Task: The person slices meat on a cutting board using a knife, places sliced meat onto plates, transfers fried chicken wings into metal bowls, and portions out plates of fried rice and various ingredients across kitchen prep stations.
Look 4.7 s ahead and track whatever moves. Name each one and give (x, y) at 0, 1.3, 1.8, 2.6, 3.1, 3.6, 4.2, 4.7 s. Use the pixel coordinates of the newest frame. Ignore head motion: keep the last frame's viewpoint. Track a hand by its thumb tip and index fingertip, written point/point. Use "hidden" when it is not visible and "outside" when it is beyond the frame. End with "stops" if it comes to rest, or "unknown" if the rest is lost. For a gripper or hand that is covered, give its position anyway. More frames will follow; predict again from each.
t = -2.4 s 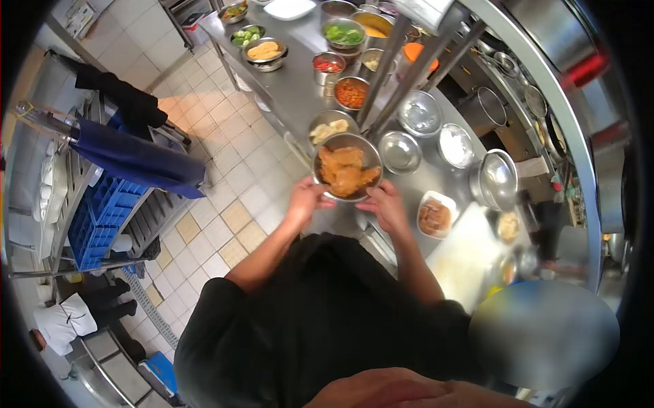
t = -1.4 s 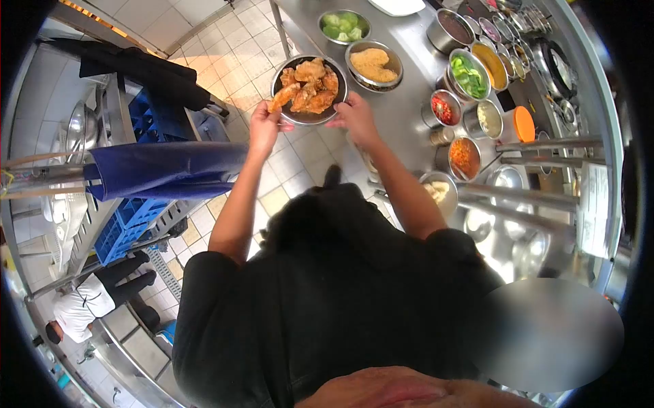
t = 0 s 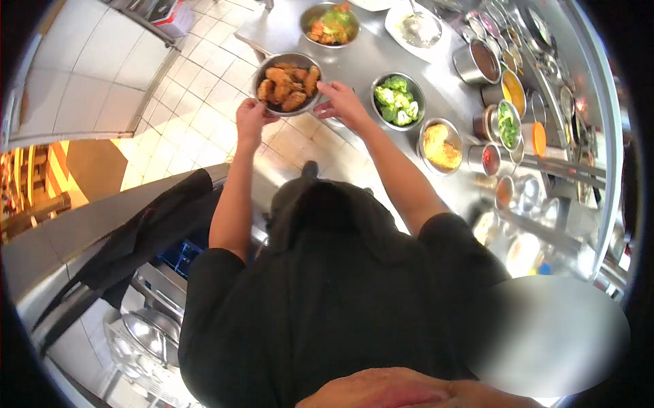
metal bowl for fried chicken wings: (288, 85) (275, 42) (300, 14) stops
metal bowl of chicken with green vegetables: (330, 24) (334, 27) (353, 45) stops
small white dish of sliced pork: (518, 252) (518, 252) (518, 252) (518, 252) (518, 253) (514, 273) (463, 242) (256, 113)
left hand: (262, 102)/(263, 105) (251, 57)/(251, 59) (269, 26)/(267, 33) (494, 259)/(492, 255) (514, 268)/(515, 266) (495, 259)/(494, 251) (346, 212)/(346, 201) (210, 147)/(219, 135)
right hand: (325, 92)/(325, 91) (345, 48)/(344, 50) (353, 115)/(348, 120) (511, 268)/(510, 266) (514, 262)/(511, 257) (510, 280)/(508, 277) (467, 260)/(463, 250) (289, 124)/(283, 116)

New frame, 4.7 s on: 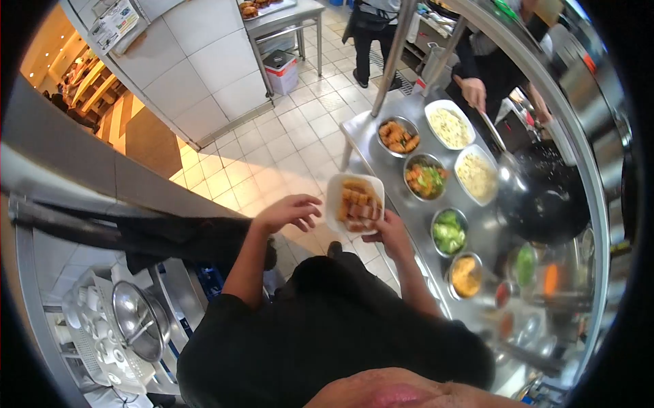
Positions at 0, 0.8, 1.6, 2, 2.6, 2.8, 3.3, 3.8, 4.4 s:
small white dish of sliced pork: (356, 203) (292, 56) outside outside outside stops
white plate of fried rice: (449, 124) (449, 124) (449, 124) (449, 124) (449, 124) (449, 124) (449, 124) (449, 122) (405, 82)
left hand: (314, 210)/(320, 204) (276, 61)/(278, 63) outside outside outside outside (381, 56)/(384, 66) (430, 111)/(435, 117) (387, 67)/(394, 76)
right hand: (373, 222)/(369, 214) (303, 59)/(302, 60) (314, 18)/(316, 22) (316, 40)/(318, 44) (326, 33)/(325, 39) (337, 51)/(334, 56) (375, 134)/(373, 145) (381, 143)/(383, 149) (391, 145)/(390, 150)

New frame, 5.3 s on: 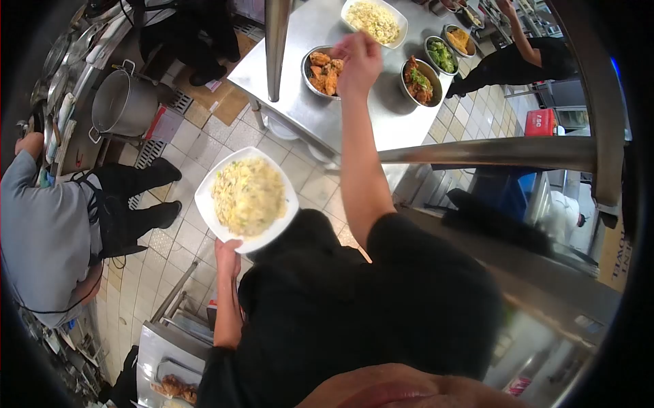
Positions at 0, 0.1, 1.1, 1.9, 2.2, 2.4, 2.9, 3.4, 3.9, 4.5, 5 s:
white plate of fried rice: (247, 199) (245, 201) (207, 253) (171, 361) (161, 388) (158, 398) (147, 397) (151, 394) outside hidden hidden
white plate of fried rice: (374, 20) (374, 18) (384, 22) (262, 172) (175, 275) (149, 311) (136, 349) (139, 370) (140, 390) (152, 390) (158, 403)
left hand: (239, 242)/(233, 223) (240, 245)/(233, 226) (222, 289)/(213, 275) (197, 356)/(188, 347) (183, 381)/(175, 373) (175, 390)/(169, 384) (159, 393)/(156, 388) (161, 390)/(161, 388) outside/(171, 407) (210, 392)/(210, 391) (209, 381)/(211, 382)
right hand: (355, 43)/(356, 39) (378, 29)/(382, 28) (385, 49)/(388, 45) (286, 240)/(280, 219) (202, 299)/(196, 283) (162, 315)/(158, 305) (132, 344)/(130, 339) (136, 359)/(135, 355) (134, 373)/(134, 370) (146, 378)/(147, 375) (155, 368)/(157, 365)

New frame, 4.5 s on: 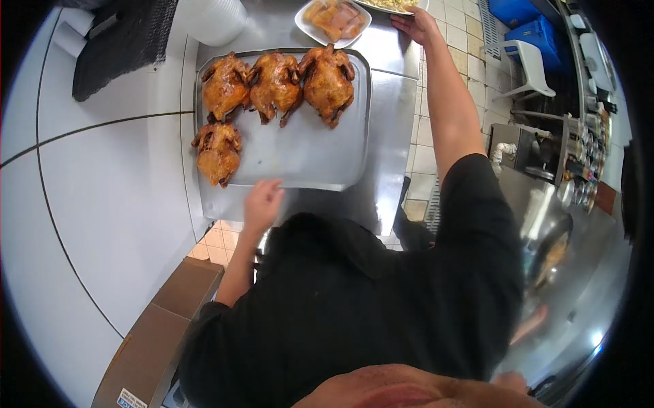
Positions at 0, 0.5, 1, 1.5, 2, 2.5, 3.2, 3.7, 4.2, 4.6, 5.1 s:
metal bowl of chicken with green vegetables: (304, 348) (304, 348) (304, 348) (304, 348) (304, 348) (296, 371) (298, 374) (298, 374) (298, 374) (300, 374) (321, 379)
empty white square plate: hidden hidden hidden hidden hidden hidden hidden hidden (267, 379) (251, 389) outside
empty white square plate: hidden hidden hidden hidden hidden hidden hidden hidden (267, 355) (248, 374) (276, 384)
left hand: (281, 192)/(279, 182) (291, 190)/(286, 183) (276, 178)/(268, 163) (298, 326)/(310, 323) (262, 367)/(267, 363) (293, 369)/(296, 366) (258, 363)/(257, 362) (264, 363)/(262, 361) (265, 375)/(263, 372) (294, 370)/(292, 369) (309, 380)/(308, 369)
right hand: (405, 8)/(400, 9) (406, 176)/(402, 171) (331, 301)/(329, 294) (266, 368)/(268, 366) (242, 360)/(245, 359) (248, 358)/(249, 356) (284, 360)/(285, 359) (283, 359)/(283, 357) (263, 364)/(264, 362) (243, 379)/(245, 377) (269, 393)/(271, 391)

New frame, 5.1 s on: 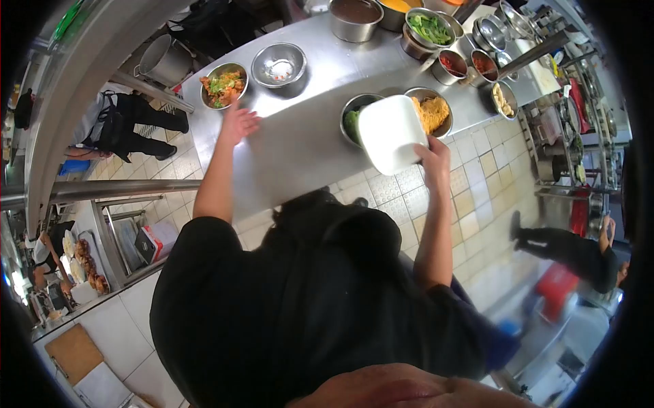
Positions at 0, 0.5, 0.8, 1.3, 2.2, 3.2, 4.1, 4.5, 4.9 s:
metal bowl for fried chicken wings: (278, 66) (272, 102) (257, 150) (261, 154) (260, 150) (260, 150) (260, 150) (260, 150) hidden
empty white square plate: (392, 134) (320, 62) (296, 63) (294, 62) (307, 111) (335, 108) stops
empty white square plate: (392, 136) (321, 65) (296, 66) (293, 65) (309, 63) stops
left hand: (239, 97)/(248, 110) (259, 119)/(260, 119) (243, 167)/(246, 170) (250, 170)/(250, 173) (321, 59)/outside outside (562, 27)/(550, 18) (550, 100)/(546, 96) (509, 55)/(498, 46)
right hand: (417, 147)/(415, 139) (343, 72)/(342, 72) (320, 65)/(321, 68) (318, 58)/(320, 57) (332, 101)/(332, 105) (452, 175)/(448, 167) (509, 215)/(507, 216) (503, 235)/(504, 235) (544, 175)/(541, 175)

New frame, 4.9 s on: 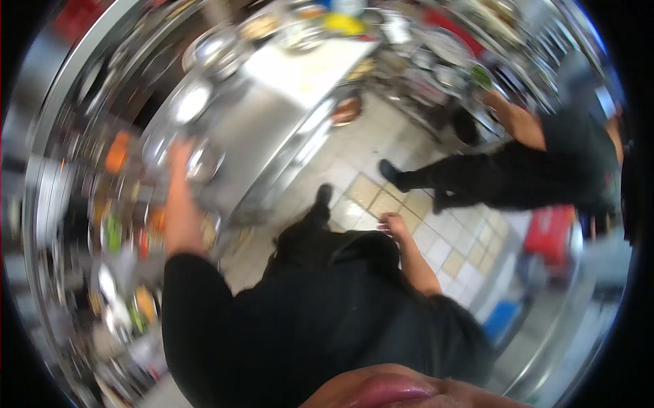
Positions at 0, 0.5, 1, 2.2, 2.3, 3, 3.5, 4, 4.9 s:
shiny steel mixing bowl: (163, 149) (167, 142) (189, 97) outside outside outside outside outside outside
handful of pale battered meat pieces: hidden hidden hidden (486, 7) (490, 5) outside outside outside outside
left hand: (194, 140)/(182, 141) (180, 152)/(175, 157) (191, 80)/(186, 97) outside outside outside outside outside outside
right hand: (383, 217)/(380, 217) (417, 84)/(414, 84) (492, 2)/(494, 3) (485, 8)/(485, 5) (490, 5)/(490, 2) (502, 8)/(501, 8) (505, 32)/(499, 22) (509, 11)/(512, 8) (496, 1)/(500, 1)

